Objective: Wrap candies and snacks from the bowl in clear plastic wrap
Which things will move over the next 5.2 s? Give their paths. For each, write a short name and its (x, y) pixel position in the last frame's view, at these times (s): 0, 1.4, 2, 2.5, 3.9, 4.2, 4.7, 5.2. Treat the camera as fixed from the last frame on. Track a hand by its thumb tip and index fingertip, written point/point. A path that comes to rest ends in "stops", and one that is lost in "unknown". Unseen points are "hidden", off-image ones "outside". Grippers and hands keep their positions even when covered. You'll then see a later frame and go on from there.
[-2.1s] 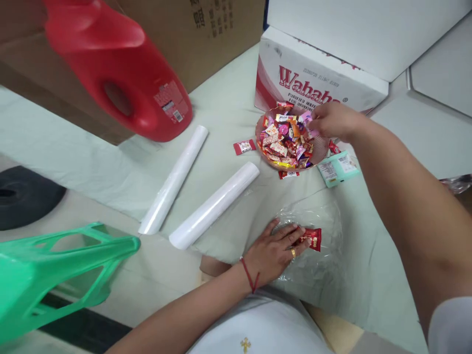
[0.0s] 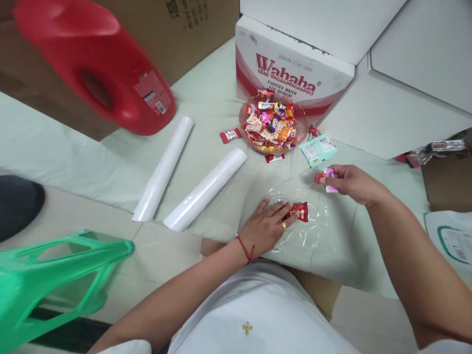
pink wrapped candy: (330, 182) (325, 212) (330, 218) (300, 214) (297, 216) (297, 215) stops
small red wrapped candy: (320, 178) (291, 223) (292, 221) (292, 221) hidden hidden hidden (297, 217)
left hand: (284, 228)/(297, 216) (292, 230)/(285, 225) (292, 225)/(294, 218) (287, 224)/(288, 218) (295, 223)/(293, 215) (292, 218)/(284, 204) (287, 220)/(289, 206) (294, 218)/(290, 211)
right hand: (316, 184)/(325, 186) (320, 214)/(315, 215) (334, 221)/(331, 219) (307, 217)/(300, 214) (290, 183)/(290, 185) (289, 202)/(283, 205) (288, 226)/(280, 224) (313, 212)/(303, 203)

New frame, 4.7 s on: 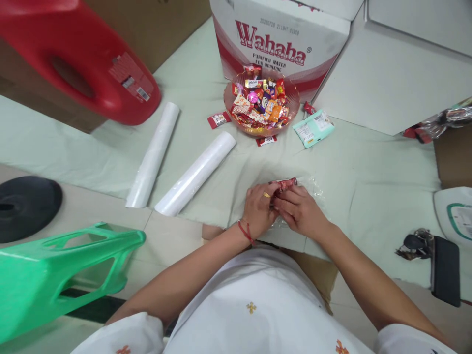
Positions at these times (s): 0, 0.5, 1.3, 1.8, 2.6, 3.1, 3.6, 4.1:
left hand: (279, 203)/(281, 188) (286, 201)/(283, 194) (279, 197)/(278, 202) (271, 201)/(277, 200) (266, 210)/(274, 206) (271, 240)/(274, 226) (266, 208)/(271, 209) (269, 186)/(270, 192)
right hand: (278, 208)/(270, 207) (304, 193)/(292, 185) (302, 199)/(295, 196) (321, 203)/(313, 201) (335, 176)/(337, 178) (305, 226)/(299, 223) (311, 207)/(304, 205) (312, 187)/(308, 188)

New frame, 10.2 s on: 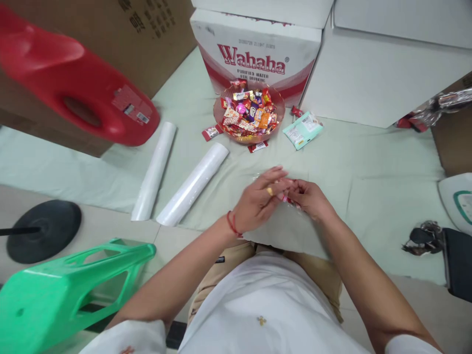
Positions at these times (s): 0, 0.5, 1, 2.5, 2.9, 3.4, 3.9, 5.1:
clear plastic wrap sheet: (289, 195) (297, 193) (299, 192) (294, 189) (296, 188) (295, 188) (286, 193) (278, 194)
pink wrapped candy: (286, 199) (288, 197) (288, 198) hidden hidden (287, 199) (284, 195) (274, 198)
left hand: (279, 193)/(289, 186) (282, 191)/(295, 183) (282, 190)/(294, 182) (291, 194)/(295, 181) (291, 192)/(296, 182) (287, 186)/(291, 173) (278, 185)/(287, 187) (265, 198)/(275, 195)
right hand: (283, 193)/(291, 195) (307, 193)/(307, 197) (312, 201)/(313, 206) (300, 187)/(298, 187) (307, 187)/(309, 188) (304, 204)/(287, 191) (288, 201)/(285, 190) (286, 200)/(280, 199)

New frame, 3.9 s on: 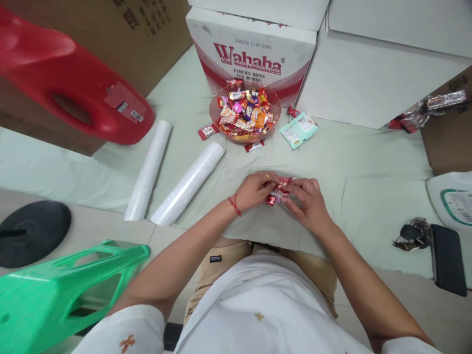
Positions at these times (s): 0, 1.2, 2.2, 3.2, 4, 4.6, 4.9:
clear plastic wrap sheet: (282, 192) (273, 193) (270, 191) (273, 203) (266, 200) (266, 200) (271, 201)
dark red snack packet: (283, 184) (277, 184) (274, 184) (271, 191) stops
pink wrapped candy: (280, 194) (269, 196) (266, 193) (260, 203) stops
left hand: (274, 183)/(283, 185) (261, 197)/(271, 193) (262, 194)/(269, 192) (251, 223)/(255, 222) (247, 221)/(251, 220) stops
right hand: (283, 199)/(281, 189) (281, 199)/(276, 198) (273, 197)/(269, 198) (288, 228)/(280, 223) (272, 216)/(275, 210) (281, 159)/(285, 165) (282, 221)/(278, 211)

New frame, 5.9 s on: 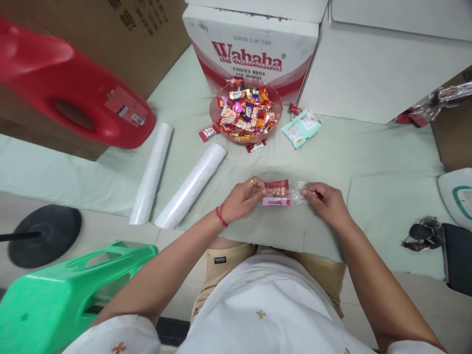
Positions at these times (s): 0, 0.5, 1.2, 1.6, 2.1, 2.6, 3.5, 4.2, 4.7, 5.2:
clear plastic wrap sheet: (282, 194) (280, 192) (280, 193) (282, 193) (277, 203) (279, 201) (279, 196) stops
dark red snack packet: (277, 189) (275, 188) (276, 189) (274, 191) (272, 207) (277, 208) (277, 206) (275, 199) stops
pink wrapped candy: (276, 202) (278, 199) (279, 202) (281, 204) (281, 217) (284, 220) hidden (285, 207) stops
left hand: (266, 190)/(264, 193) (257, 191)/(253, 190) (243, 208)/(256, 208) (236, 226)/(250, 227) (259, 224)/(282, 221) (282, 222)/(281, 212) (270, 204)/(274, 202) (282, 219)/(289, 213) stops
right hand: (303, 191)/(307, 198) (303, 191)/(308, 194) (311, 198)/(303, 191) (258, 220)/(252, 211) (288, 239)/(279, 238) (287, 210)/(285, 211) (284, 205)/(287, 204) (272, 174)/(276, 171) (261, 160)/(275, 162) (265, 142)/(274, 145)

